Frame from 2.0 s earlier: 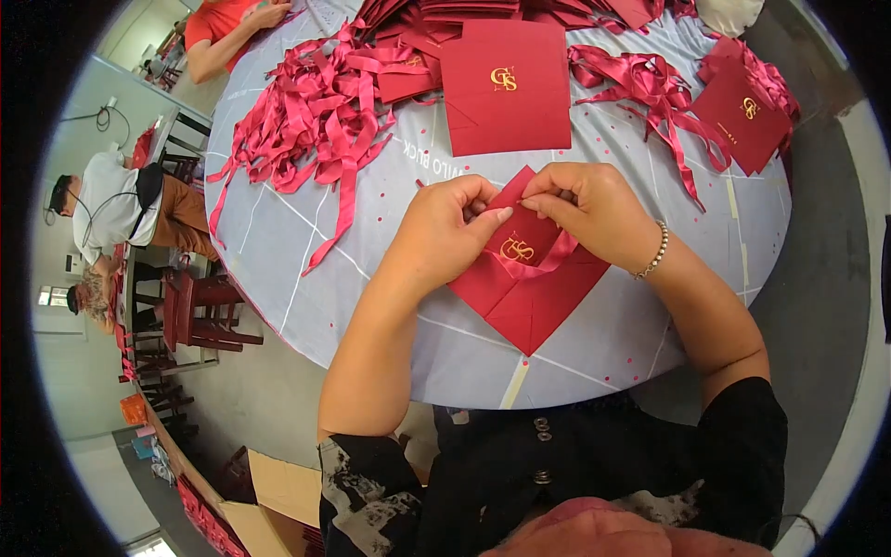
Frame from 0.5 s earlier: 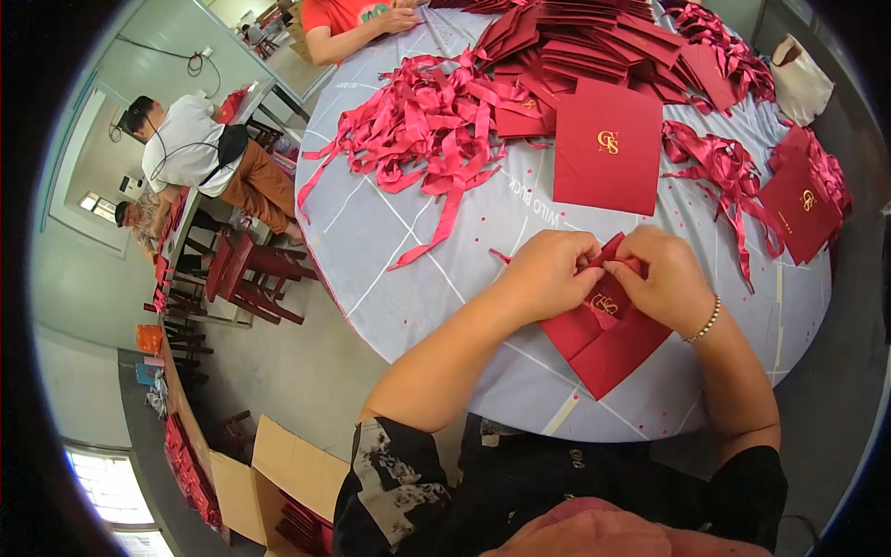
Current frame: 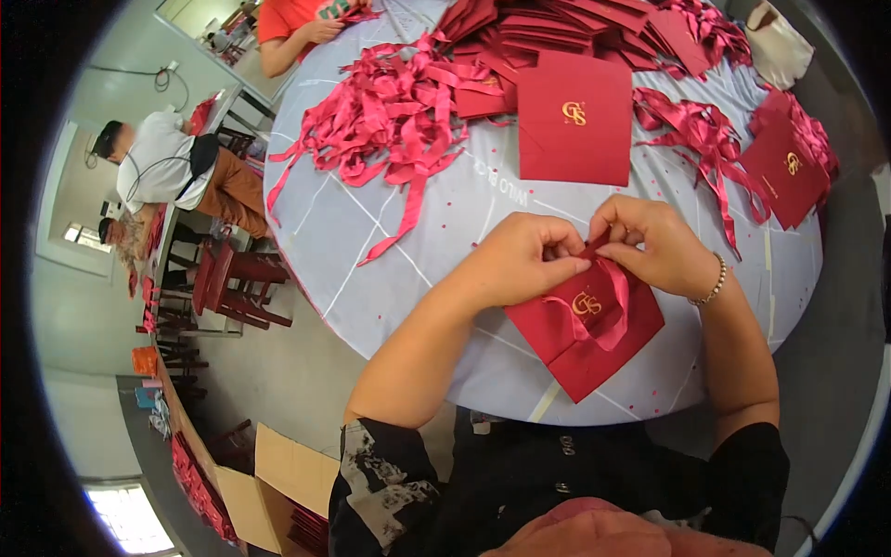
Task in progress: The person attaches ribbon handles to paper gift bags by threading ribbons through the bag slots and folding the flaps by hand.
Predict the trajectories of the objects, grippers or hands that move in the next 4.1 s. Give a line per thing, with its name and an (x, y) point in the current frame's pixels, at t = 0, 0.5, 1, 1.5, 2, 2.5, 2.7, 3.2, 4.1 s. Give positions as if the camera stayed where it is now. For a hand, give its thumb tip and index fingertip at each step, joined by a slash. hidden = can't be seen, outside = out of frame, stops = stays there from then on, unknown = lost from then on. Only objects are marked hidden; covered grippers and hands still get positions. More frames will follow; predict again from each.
red paper gift bag with gold logo: (585, 320) (585, 336) (597, 325) (597, 336) (584, 322) (601, 309) (607, 332) (617, 245) (589, 297)
pink satin ribbon: (608, 331) (611, 347) (621, 297) (617, 307) (587, 270) (593, 221) (578, 219) (582, 203) (592, 203)
pink satin ribbon: hidden hidden hidden hidden hidden hidden hidden (722, 168) (680, 209)
left hand: (578, 262)/(575, 262) (569, 272)/(580, 268) (559, 235)/(573, 220) (586, 248)/(580, 240) (562, 224)/(562, 245) (576, 251)/(574, 205) (600, 298)/(596, 231) (585, 272)/(575, 210) (561, 206)/(559, 215)
right hand: (607, 251)/(601, 234) (607, 263)/(625, 250) (628, 258)/(649, 246) (620, 271)/(645, 257) (630, 265)/(657, 250) (621, 248)/(634, 239) (621, 242)/(631, 234) (684, 163)/(683, 156) (591, 251)/(591, 242)

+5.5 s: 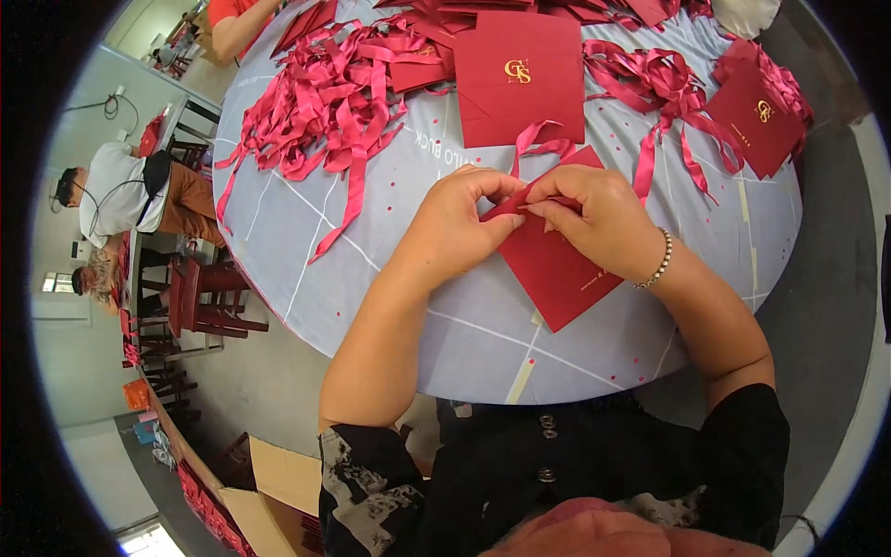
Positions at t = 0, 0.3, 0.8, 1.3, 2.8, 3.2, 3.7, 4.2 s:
red paper gift bag with gold logo: (557, 248) (560, 248) (560, 254) (569, 254) (577, 263) (565, 253) (561, 260) (525, 260)
pink satin ribbon: (540, 142) (541, 142) (543, 144) (545, 151) (529, 188) (526, 170) (521, 163) (499, 161)
pink satin ribbon: (643, 174) (643, 176) (640, 189) (643, 170) (544, 243) (614, 210) (619, 212) (540, 238)
left hand: (514, 224)/(519, 195) (512, 222)/(520, 198) (514, 227)/(529, 203) (524, 228)/(534, 200) (468, 184)/(484, 157) (505, 186)/(496, 155) (521, 205)/(525, 206) (498, 219)/(495, 216)
right hand: (540, 206)/(536, 203) (543, 211)/(539, 207) (537, 223)/(537, 216) (548, 220)/(544, 216) (562, 228)/(562, 219) (523, 266)/(518, 251) (517, 254)/(520, 244) (608, 228)/(608, 220)

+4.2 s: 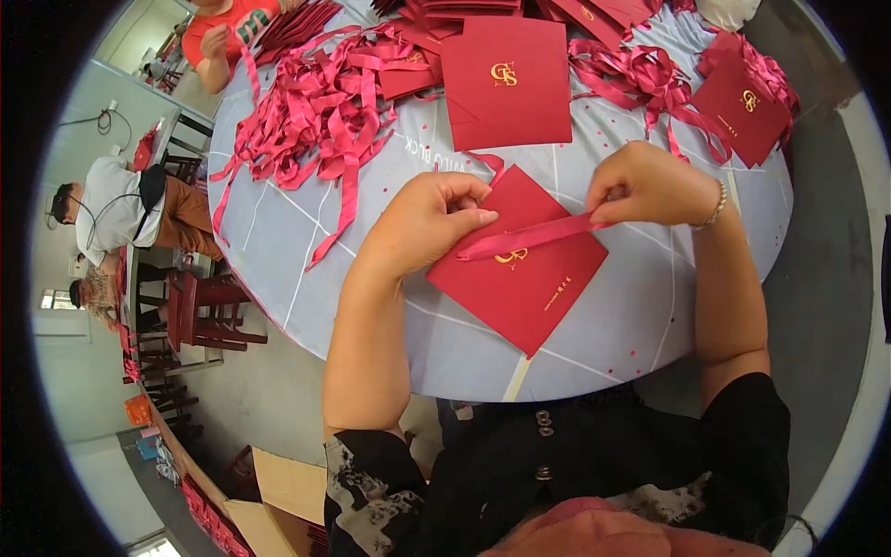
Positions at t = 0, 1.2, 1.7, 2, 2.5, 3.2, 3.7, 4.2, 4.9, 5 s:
red paper gift bag with gold logo: (518, 259) (526, 264) (531, 270) (533, 277) (525, 284) (511, 300) (533, 303) (438, 397) (553, 277) (577, 267)
pink satin ribbon: (489, 163) (501, 163) (509, 169) (517, 168) (520, 168) (524, 177) (535, 195) (527, 186) (516, 174) (522, 173)
pink satin ribbon: (532, 237) (533, 225) (525, 244) (526, 243) (538, 246) (565, 258) (562, 290) (577, 287) (542, 201) (545, 201)
left hand: (490, 220)/(487, 217) (510, 218)/(506, 213) (515, 224)/(507, 216) (519, 235)/(506, 223) (524, 230)/(508, 218) (536, 247)/(517, 232) (527, 243)/(524, 243) (528, 256)/(524, 254) (458, 177)/(448, 157) (462, 178)/(452, 158)
right hand: (599, 223)/(598, 216) (549, 182)/(532, 177) (536, 211)/(543, 212) (537, 211)/(544, 213) (544, 220)/(543, 219) (560, 219)/(538, 202) (564, 242)/(521, 195) (576, 244)/(572, 211) (582, 194)/(600, 177) (584, 188)/(600, 173)

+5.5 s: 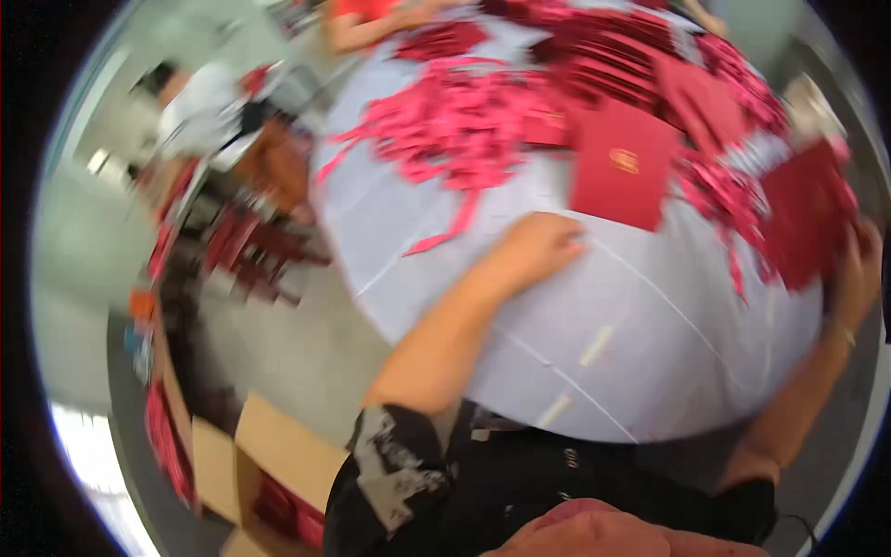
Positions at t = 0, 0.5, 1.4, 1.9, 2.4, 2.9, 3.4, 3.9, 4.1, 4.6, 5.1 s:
red paper gift bag with gold logo: (807, 216) (797, 245) stops
right hand: (846, 227)/(848, 221) (744, 229)/(740, 215) (698, 551)/(750, 517) (765, 507)/(803, 450) (765, 522)/(791, 467) (760, 533)/(774, 478) (742, 526)/(739, 468) (622, 419)/(612, 394) outside/(529, 530) outside (533, 512)/(530, 466)

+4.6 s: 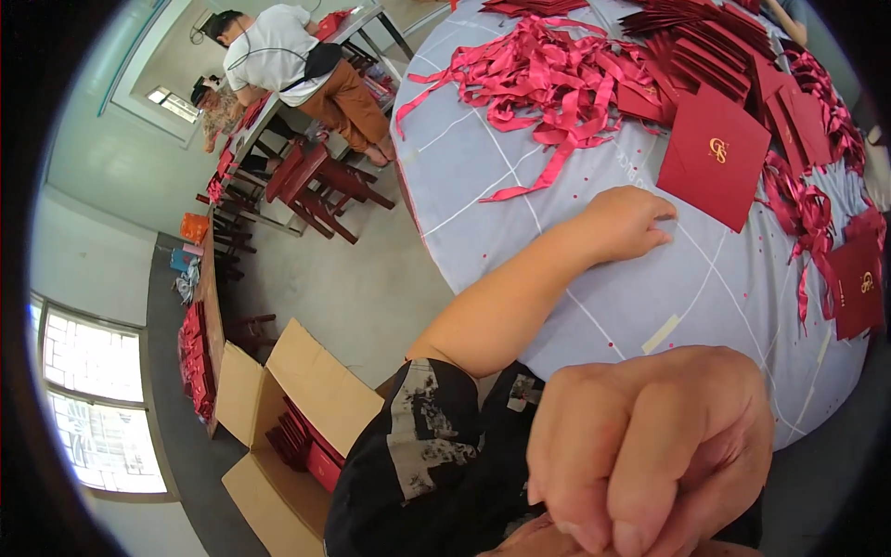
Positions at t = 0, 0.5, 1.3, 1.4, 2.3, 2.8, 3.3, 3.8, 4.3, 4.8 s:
red paper gift bag with gold logo: (713, 157) (713, 157) (710, 157) (699, 159) (683, 253) (691, 271) (694, 288) (692, 296) (686, 303) (687, 306)
pink satin ribbon: hidden hidden hidden hidden hidden (791, 214) (775, 209) (784, 227) (774, 240) (771, 243)
left hand: (663, 243)/(667, 219) (665, 245)/(669, 222) (661, 238)/(667, 214) (659, 236)/(666, 215) (677, 238)/(682, 192) (682, 254)/(676, 211) (690, 255)/(698, 226) (674, 262)/(679, 234) (674, 265)/(681, 240) (674, 264)/(684, 241)
right hand: outside (610, 509)/(616, 453) (736, 207)/(751, 201) (725, 213)/(738, 208) (774, 236)/(785, 207) (775, 242)/(778, 238) (734, 249)/(737, 241) (723, 245)/(726, 239) (696, 259)/(696, 258) (692, 262)/(694, 266)

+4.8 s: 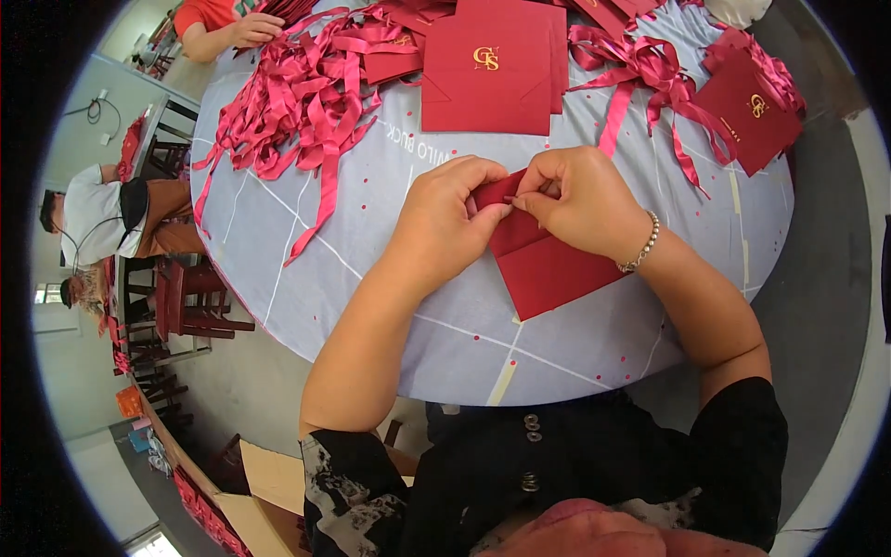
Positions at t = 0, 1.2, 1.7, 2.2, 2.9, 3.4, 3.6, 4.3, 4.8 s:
red paper gift bag with gold logo: (548, 240) (551, 230) (571, 270) (572, 285) (537, 287) (511, 297) (499, 284) (498, 277) (515, 292)
pink satin ribbon: (613, 125) (619, 118) (607, 146) (598, 156) (520, 233) (530, 212) (523, 202) (538, 171) (553, 187)
left hand: (503, 211)/(501, 181) (506, 206)/(509, 178) (499, 244)/(513, 243) (501, 269)/(514, 275) (421, 189)/(433, 174) (502, 207)/(504, 208) (491, 201)/(485, 207) (493, 190)/(475, 216) (511, 205)/(490, 229)
right hand: (524, 197)/(529, 200) (535, 188)/(539, 181) (537, 248)/(537, 225) (537, 266)/(554, 244) (541, 260)/(555, 242) (529, 232)/(525, 214) (579, 188)/(577, 180) (581, 143)/(594, 155) (569, 124)/(582, 126)

